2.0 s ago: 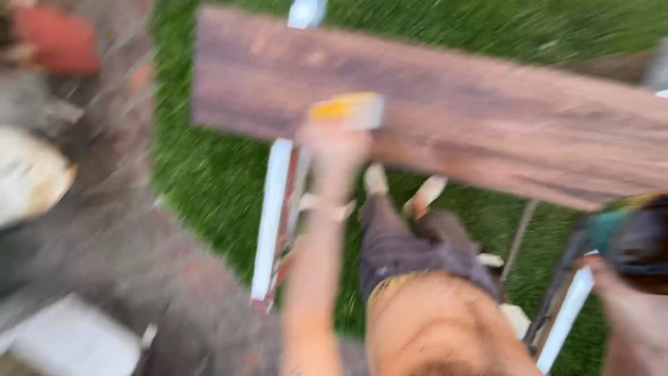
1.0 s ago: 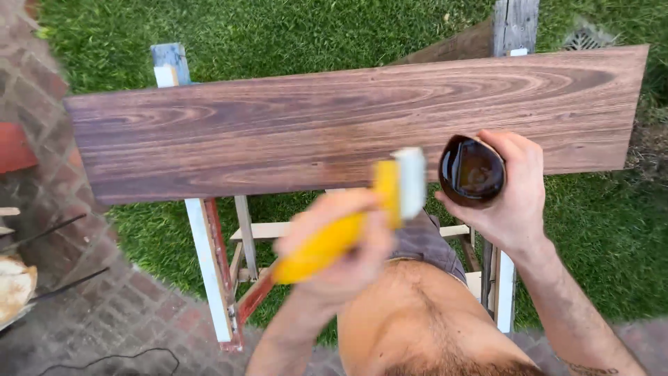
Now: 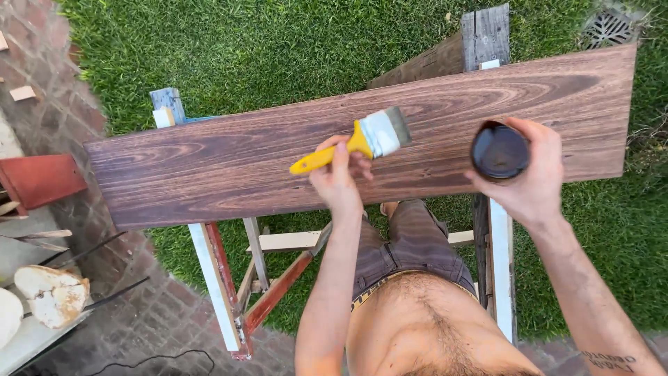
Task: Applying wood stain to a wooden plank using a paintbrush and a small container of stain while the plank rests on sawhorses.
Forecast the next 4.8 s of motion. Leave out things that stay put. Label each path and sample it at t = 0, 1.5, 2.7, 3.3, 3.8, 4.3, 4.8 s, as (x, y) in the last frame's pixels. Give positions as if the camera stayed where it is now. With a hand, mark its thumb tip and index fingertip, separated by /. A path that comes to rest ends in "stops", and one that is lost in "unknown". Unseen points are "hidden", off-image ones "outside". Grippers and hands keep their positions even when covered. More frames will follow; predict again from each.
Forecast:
yellow-handled paintbrush: (357, 142) (503, 92) (280, 172) (204, 245) outside outside (399, 359)
small container of wood stain: (500, 151) (603, 198) (544, 199) (486, 287) (363, 348) (375, 354) (475, 345)
left hand: (346, 145)/(349, 139) (496, 107)/(500, 89) (296, 176)/(297, 170) (212, 240)/(208, 237) outside outside (377, 358)/(385, 346)
right hand: (465, 175)/(508, 123) (561, 214)/(619, 170) (509, 213)/(552, 167) (451, 287)/(500, 260) (349, 352)/(368, 332) (365, 353)/(382, 341) (448, 341)/(492, 333)

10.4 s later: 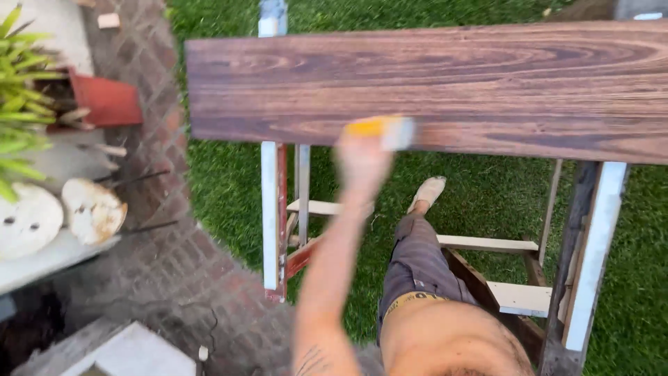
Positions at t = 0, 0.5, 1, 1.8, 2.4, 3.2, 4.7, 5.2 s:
yellow-handled paintbrush: (381, 129) (553, 191) outside outside outside outside outside outside
left hand: (386, 130)/(383, 128) (555, 207)/(563, 182) outside outside outside outside outside outside

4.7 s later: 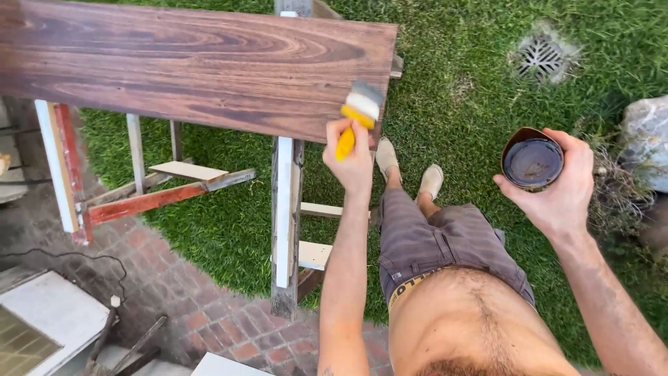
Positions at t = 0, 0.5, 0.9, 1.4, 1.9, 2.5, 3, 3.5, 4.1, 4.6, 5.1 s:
yellow-handled paintbrush: (357, 117) (329, 153) (327, 179) (295, 111) outside (316, 11) (316, 12) outside (222, 25) (374, 66) (473, 119)
small container of wood stain: (532, 160) (521, 165) (496, 161) (469, 134) (490, 124) (475, 94) (473, 84) (470, 73) (475, 83) (475, 97) (508, 121)
left hand: (357, 124)/(355, 126) (329, 158)/(323, 155) (323, 178)/(323, 179) (295, 109)/(298, 106) outside (315, 8)/(316, 9) (329, 15)/(349, 13) outside (230, 17)/(221, 17) (378, 69)/(380, 61) (486, 122)/(492, 115)
right hand: (501, 179)/(550, 134) (495, 184)/(537, 139) (471, 180)/(507, 135) (440, 153)/(484, 105) (457, 139)/(512, 101) (445, 112)/(496, 69) (442, 98)/(493, 52) (437, 91)/(491, 40) (440, 100)/(497, 50) (441, 114)/(496, 63) (476, 142)/(519, 79)

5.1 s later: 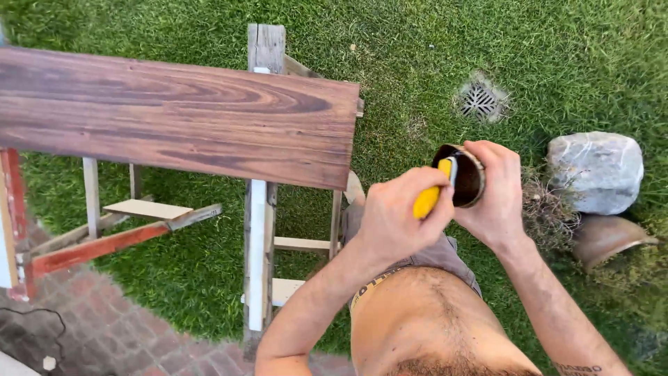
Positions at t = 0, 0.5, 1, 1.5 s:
yellow-handled paintbrush: (437, 185) (469, 196) (430, 189) (265, 171)
small container of wood stain: (462, 176) (472, 187) (451, 185) (397, 154)
left hand: (448, 187)/(452, 183) (476, 201)/(474, 197) (443, 185)/(445, 187) (258, 169)/(263, 165)
right hand: (438, 192)/(468, 145) (462, 195)/(472, 160) (442, 196)/(451, 156) (381, 177)/(400, 130)

